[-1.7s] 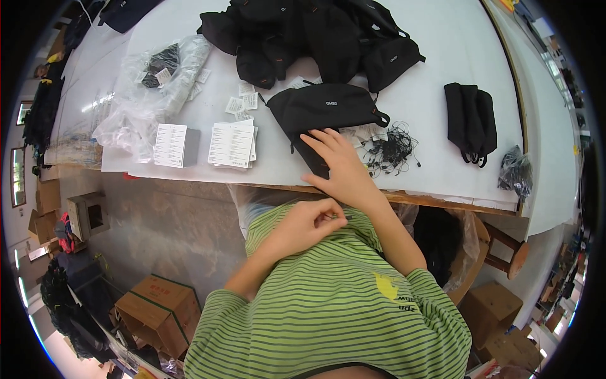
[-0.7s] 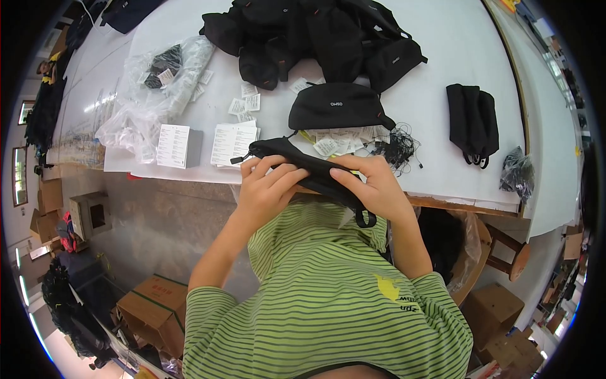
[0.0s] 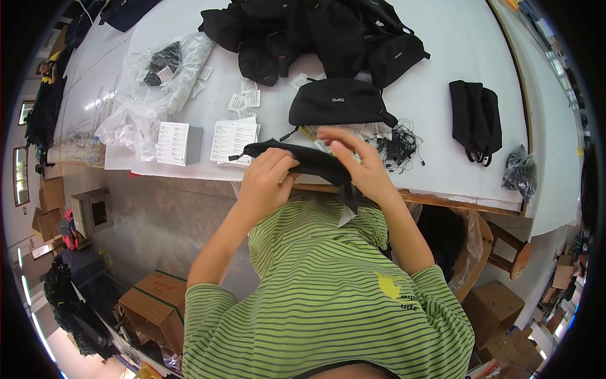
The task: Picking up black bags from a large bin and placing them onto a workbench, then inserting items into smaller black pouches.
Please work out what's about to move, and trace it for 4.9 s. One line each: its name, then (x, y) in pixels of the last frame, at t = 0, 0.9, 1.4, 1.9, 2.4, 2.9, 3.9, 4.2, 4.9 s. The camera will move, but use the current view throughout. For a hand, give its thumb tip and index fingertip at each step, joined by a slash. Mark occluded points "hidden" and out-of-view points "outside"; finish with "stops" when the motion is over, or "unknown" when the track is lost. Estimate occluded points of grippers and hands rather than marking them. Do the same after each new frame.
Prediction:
black zippered pouch: (305, 162) (306, 148) (306, 154) (306, 154) (305, 149) (305, 150) (306, 154) (307, 158) (306, 183)
black and white hang tag: (348, 204) (415, 192) (433, 152) (415, 132) (407, 141) (400, 151) (407, 158) (401, 157) (376, 170)
left hand: (293, 176)/(295, 166) (306, 170)/(308, 141) (298, 175)/(310, 166) (302, 176)/(309, 164) (348, 159)/(342, 150) (347, 160)/(344, 154) (340, 166)/(338, 160) (322, 183)/(321, 172) (316, 206)/(316, 197)
right hand: (334, 150)/(326, 137) (407, 195)/(410, 179) (439, 145)/(431, 141) (429, 132)/(424, 109) unknown

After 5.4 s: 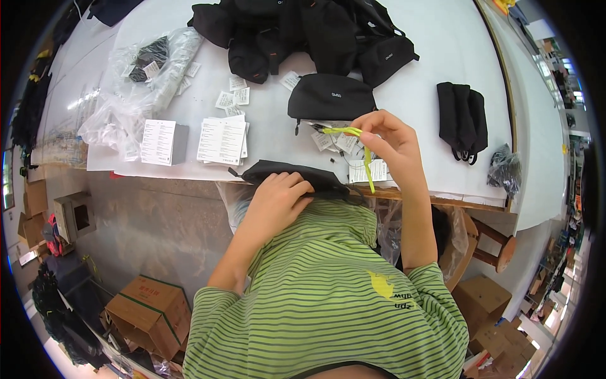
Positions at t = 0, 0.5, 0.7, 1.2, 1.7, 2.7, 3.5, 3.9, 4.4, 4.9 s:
black zippered pouch: (296, 177) (298, 176) (298, 175) (300, 160) stops
thread snips with yellow cord: (320, 128) (383, 122) (420, 134) (429, 148) (419, 163) (365, 187) (363, 186) (362, 188) (358, 188) (357, 188)
left hand: (309, 200)/(309, 191) (306, 195)/(306, 186) (305, 193)/(304, 185) (300, 178)/(308, 172) (324, 188)/(319, 170) (334, 181)/(332, 175) stops
right hand: (360, 135)/(361, 135) (456, 154)/(450, 149) (474, 171)/(470, 170) (435, 157)/(442, 149) (416, 166)/(422, 158) (367, 193)/(376, 187) (366, 192)/(376, 187) (365, 194)/(376, 188) (359, 195)/(369, 189) (359, 196)/(367, 189)

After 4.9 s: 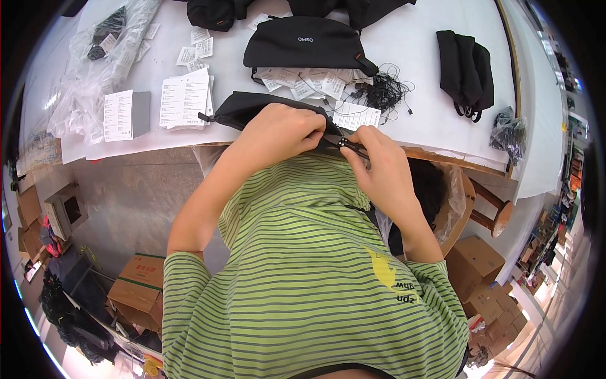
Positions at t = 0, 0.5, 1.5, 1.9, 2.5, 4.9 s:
thread snips with yellow cord: (345, 142) (345, 141) (345, 139) (347, 141) (439, 116) (439, 116)
left hand: (315, 136)/(314, 131) (317, 134)/(313, 129) (317, 134)/(313, 130) (314, 128)/(309, 124) (291, 161)/(279, 156) (270, 131)/(270, 116)

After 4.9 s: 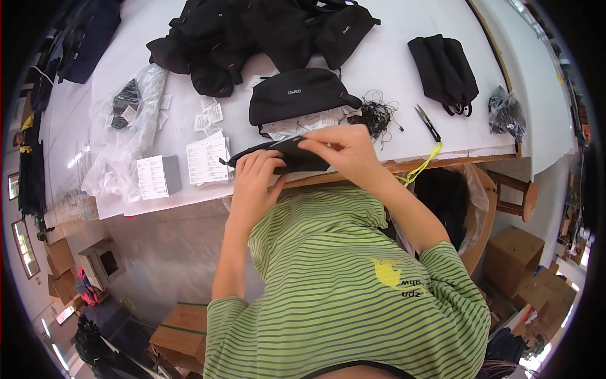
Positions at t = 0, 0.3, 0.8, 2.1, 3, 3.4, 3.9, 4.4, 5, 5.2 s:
black zippered pouch: (284, 155) (283, 157) (287, 160) (270, 143) (250, 143) (258, 146) (256, 150) (260, 151) (303, 160) (301, 158)
small white label: hidden hidden (290, 129) (268, 143) hidden hidden hidden hidden hidden hidden
left hand: (284, 176)/(280, 164) (289, 171)/(282, 157) (288, 129)/(288, 120) (241, 161)/(216, 146) (245, 150)/(258, 138) (260, 151)/(267, 135) (268, 156)/(263, 140) (267, 153)/(263, 139) (317, 171)/(311, 150) (314, 168)/(311, 148)
right hand: (310, 138)/(309, 135) (301, 167)/(304, 152) (315, 172)/(320, 164) (310, 162)/(312, 154) (303, 153)/(307, 154) (316, 150)/(316, 145) (300, 160)/(305, 144) (306, 148)/(304, 144) (322, 105)/(313, 90) (321, 110)/(323, 100)

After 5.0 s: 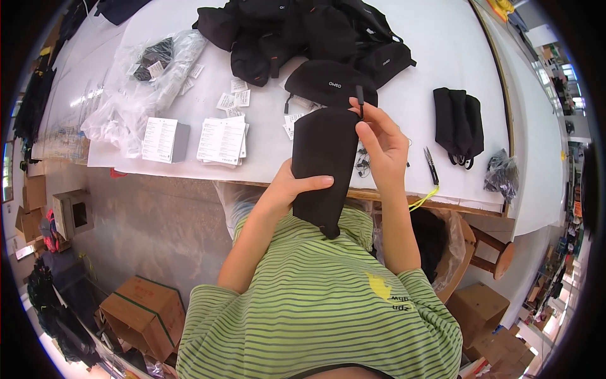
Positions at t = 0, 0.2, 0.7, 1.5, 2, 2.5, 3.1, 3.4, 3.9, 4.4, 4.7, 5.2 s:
black zippered pouch: (323, 166) (321, 164) (283, 148) (288, 151) (293, 142) (281, 142) (297, 135) (308, 135) (310, 135) (314, 165) (316, 162) (321, 196)
left hand: (332, 180)/(329, 160) (331, 176)/(330, 158) (275, 139)/(289, 143) (282, 142)/(294, 146) (282, 138)/(292, 132) (264, 134)/(271, 127) (312, 176)/(300, 130) (300, 164)/(284, 115) (324, 165)/(313, 120) (290, 192)/(296, 137) (288, 165)/(286, 145) (297, 189)/(304, 171)
right hand: (359, 122)/(354, 106) (355, 127)/(360, 118) (313, 192)/(314, 185) (313, 203)/(320, 200) (311, 193)/(316, 147) (308, 197)/(307, 163) (329, 180)/(326, 147) (343, 179)/(340, 146) (342, 179)/(340, 142) (374, 168)/(338, 147) (369, 153)/(351, 143) (343, 179)/(338, 168)

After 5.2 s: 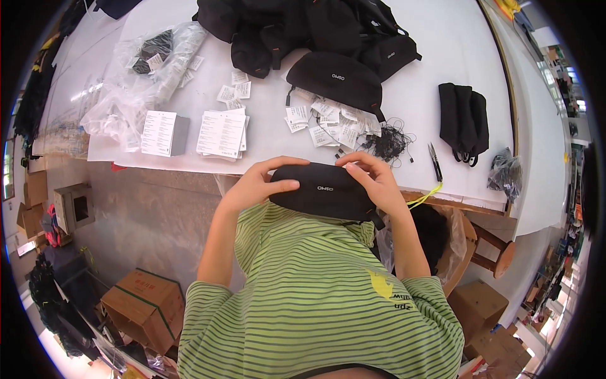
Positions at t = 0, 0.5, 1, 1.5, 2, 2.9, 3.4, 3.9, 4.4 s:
black zippered pouch: (322, 191) (367, 175) (506, 130) (504, 131) (494, 119) stops
printed hang tag card: (221, 133) (221, 133) (221, 133) (221, 133) (221, 133) (218, 134) (242, 143) (312, 157) (320, 168)
thin black tag string: hidden hidden hidden hidden hidden (394, 121) (431, 122) (349, 154) (348, 158)
left hand: (298, 183)/(306, 165) (292, 167)/(304, 167) (282, 161)/(296, 161) (291, 157)/(304, 157) (265, 139)/(276, 139) (213, 134)/(197, 127) (236, 133)/(228, 125) (329, 163)/(329, 141) (329, 172)/(340, 153)
right hand: (345, 174)/(340, 163) (384, 173)/(380, 161) (483, 145)/(491, 131) (484, 146)/(492, 138) (475, 141)/(494, 134) (399, 111)/(402, 110) (464, 109)/(481, 92) (356, 163)/(369, 116) (345, 165)/(350, 147)

